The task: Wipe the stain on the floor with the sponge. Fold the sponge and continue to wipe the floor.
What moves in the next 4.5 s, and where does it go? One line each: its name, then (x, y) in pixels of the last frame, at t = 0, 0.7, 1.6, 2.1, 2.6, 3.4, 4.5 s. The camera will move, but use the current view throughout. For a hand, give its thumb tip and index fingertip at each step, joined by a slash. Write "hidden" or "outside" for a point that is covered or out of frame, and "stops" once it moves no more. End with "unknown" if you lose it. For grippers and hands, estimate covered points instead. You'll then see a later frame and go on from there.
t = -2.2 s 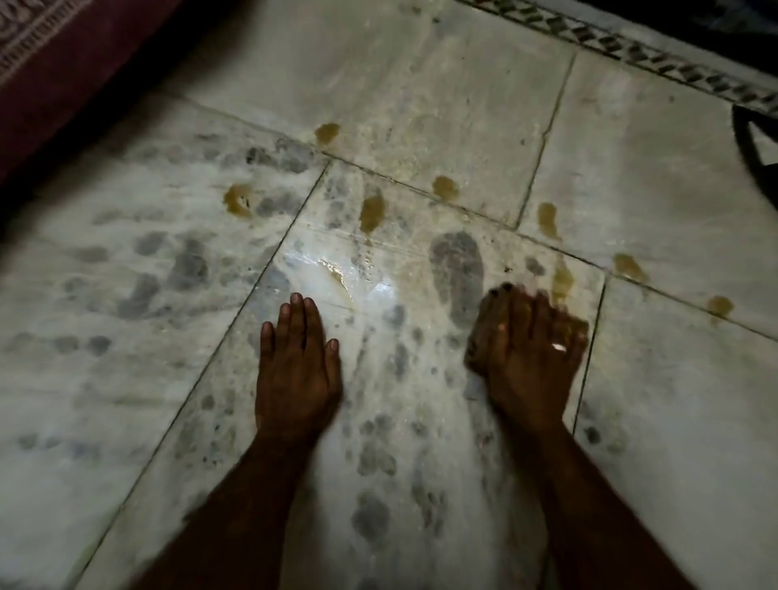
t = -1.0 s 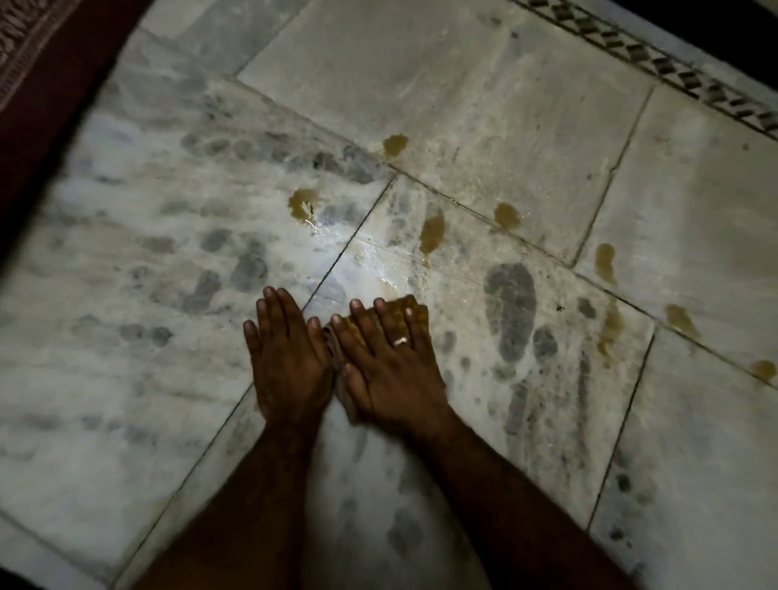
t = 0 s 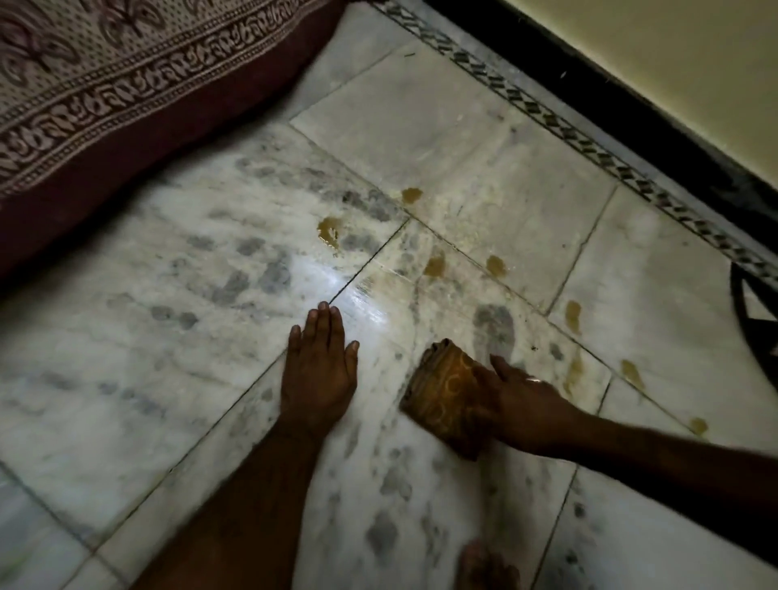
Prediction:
mustard-yellow patterned cleaning cloth (sponge): (452, 397) (448, 387) (506, 383) (498, 361) (520, 340) (498, 333) (419, 362)
left hand: (350, 343)/(329, 317) (372, 402)/(355, 356) (494, 357)/(490, 344) (493, 325)/(481, 319) (469, 284)/(508, 330) (482, 320)/(471, 273) (370, 339)/(346, 316)
right hand: (450, 402)/(472, 363) (445, 457)/(441, 398) (545, 331)/(525, 334) (553, 374)/(541, 330) (567, 296)/(552, 307) (533, 349)/(540, 294) (472, 332)/(478, 308)

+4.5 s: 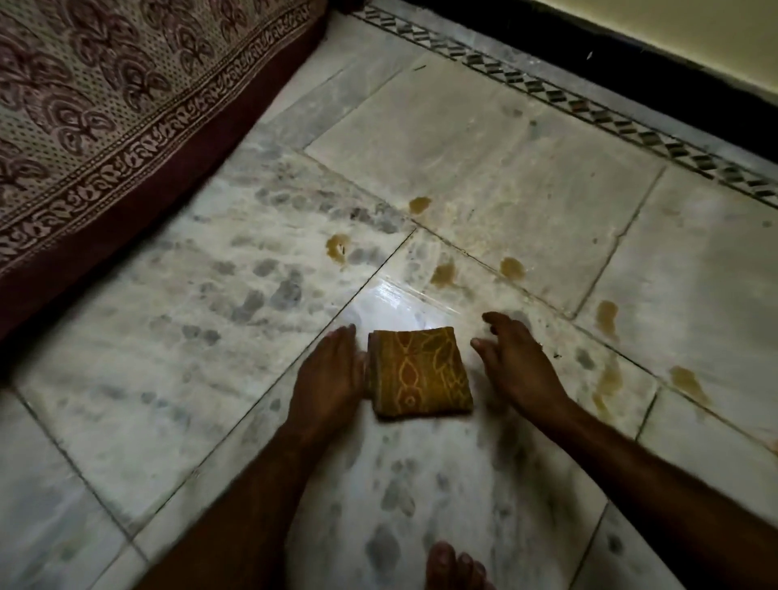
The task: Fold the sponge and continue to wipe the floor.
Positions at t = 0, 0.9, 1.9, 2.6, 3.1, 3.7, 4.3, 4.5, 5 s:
mustard-yellow patterned cleaning cloth (sponge): (418, 372) (398, 372) (372, 299) (352, 289) (405, 256) (338, 226) (405, 258) (366, 240) (434, 187)
left hand: (363, 350)/(348, 328) (376, 367)/(362, 332) (315, 327)/(297, 300) (307, 330)/(290, 302) (309, 322)/(286, 298) (312, 314)/(285, 297) (333, 276)/(310, 249) (333, 275)/(311, 249) (336, 270)/(310, 244)
right hand: (473, 339)/(482, 315) (410, 383)/(408, 338) (354, 314)/(347, 276) (331, 311)/(322, 272) (390, 272)/(394, 240) (321, 240)/(314, 208) (388, 269)/(393, 235) (347, 253)/(341, 223) (419, 188)/(426, 165)

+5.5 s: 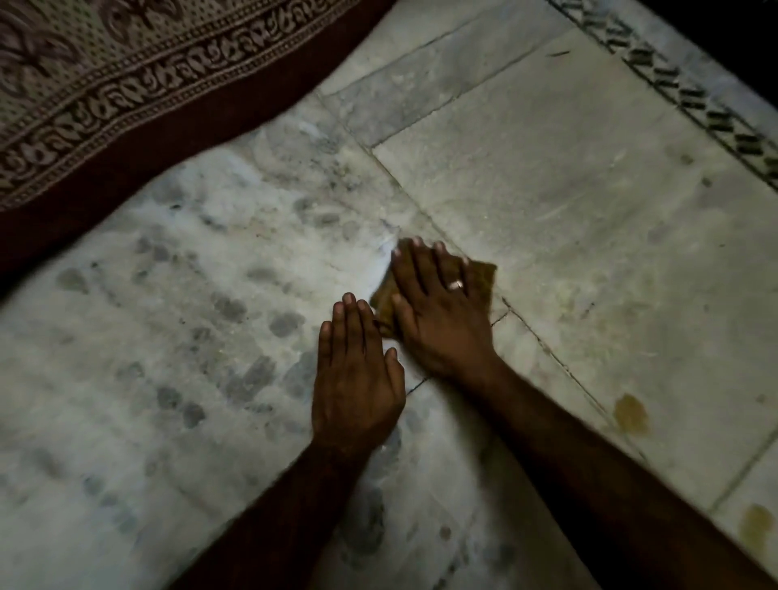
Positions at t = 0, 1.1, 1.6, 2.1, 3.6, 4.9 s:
mustard-yellow patterned cleaning cloth (sponge): (434, 292) (543, 363) (672, 457) (567, 467) outside outside
left hand: (383, 347)/(353, 304) (404, 358)/(393, 308) (410, 366)/(402, 317) (479, 445)/(477, 389) (640, 469)/(635, 412) (721, 545)/(730, 490)
right hand: (404, 298)/(406, 251) (512, 359)/(529, 312) (641, 445)/(673, 401) (534, 467)/(554, 412) outside/(743, 579) outside

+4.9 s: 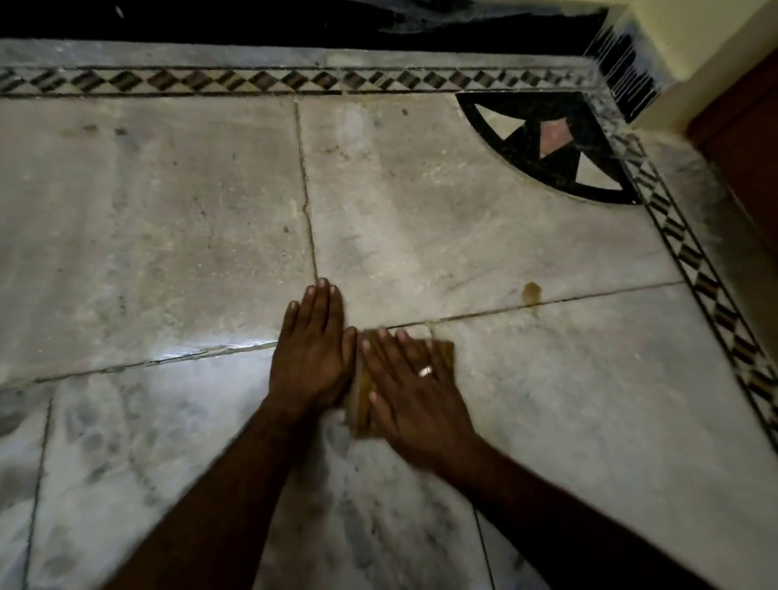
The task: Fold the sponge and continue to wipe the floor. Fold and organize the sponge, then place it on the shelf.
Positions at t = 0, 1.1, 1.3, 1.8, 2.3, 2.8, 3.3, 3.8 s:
mustard-yellow patterned cleaning cloth (sponge): (401, 382) (470, 315) (532, 284) (484, 359) (566, 278) (656, 546) (507, 566) (432, 411)
left hand: (347, 330)/(330, 295) (409, 297)/(391, 260) (411, 296)/(391, 257) (409, 290)/(390, 252) (424, 293)/(388, 256) (424, 296)/(391, 254) (409, 345)/(384, 290) (388, 385)/(383, 356)
right hand: (378, 392)/(374, 339) (454, 321)/(460, 282) (519, 286)/(532, 257) (460, 360)/(473, 318) (555, 279)/(570, 259) (645, 547)/(680, 520) outside/(480, 518) (447, 348)/(417, 362)

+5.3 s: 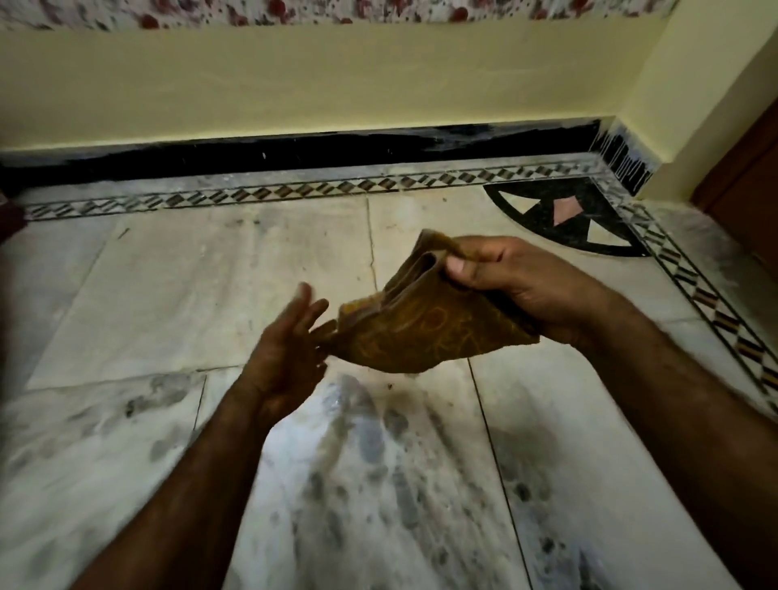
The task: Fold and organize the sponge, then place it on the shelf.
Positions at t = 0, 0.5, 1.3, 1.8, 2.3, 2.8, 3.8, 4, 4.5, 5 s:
mustard-yellow patterned cleaning cloth (sponge): (425, 316) (410, 333) (406, 316) (430, 310) (434, 328) (434, 320) (444, 295) (455, 312) (411, 335) (412, 321)
left hand: (314, 282)/(341, 295) (424, 304)/(422, 308) (406, 297)/(424, 283) (356, 286)/(363, 262) (346, 348)/(358, 312) (347, 308)/(330, 295) (355, 317)/(385, 289) (372, 380)/(428, 327) (392, 359)/(401, 295) (404, 334)/(401, 268)
right hand: (454, 261)/(424, 262) (431, 271)/(443, 243) (429, 303)/(425, 302) (526, 252)/(504, 249) (514, 281)/(498, 261) (525, 276)/(508, 260) (520, 244)/(518, 243) (510, 244)/(511, 241) (439, 342)/(438, 319) (432, 319)/(429, 301)

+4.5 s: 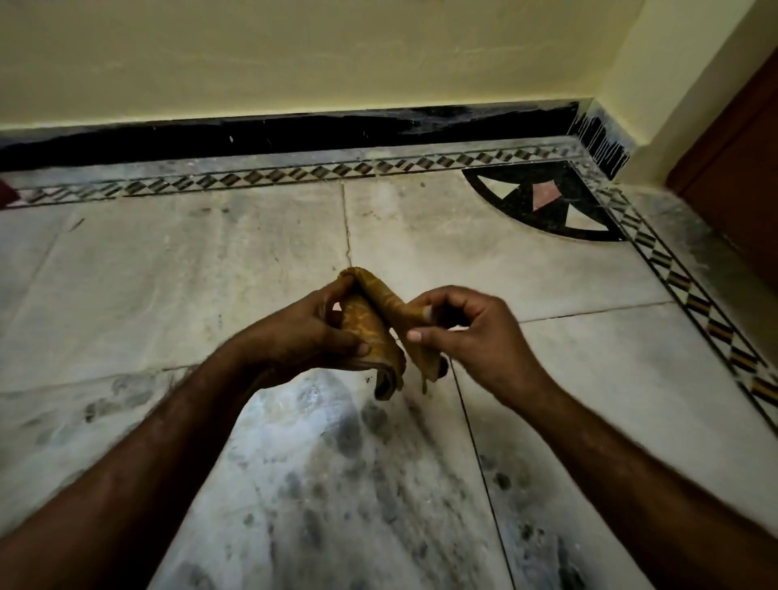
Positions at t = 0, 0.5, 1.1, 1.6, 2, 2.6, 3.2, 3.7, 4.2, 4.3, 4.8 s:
mustard-yellow patterned cleaning cloth (sponge): (384, 328) (384, 314) (409, 317) (393, 303) (398, 299) (379, 216) hidden hidden hidden hidden hidden
left hand: (364, 355)/(373, 286) (375, 329)/(373, 258) (379, 343)/(378, 253) (367, 341)/(356, 259) (371, 333)/(364, 257) (370, 247)/(348, 183) unknown
right hand: (413, 336)/(412, 312) (403, 313)/(401, 293) (430, 320)/(421, 300) (415, 299)/(442, 265) (422, 307)/(433, 262) (402, 205)/(414, 173) unknown

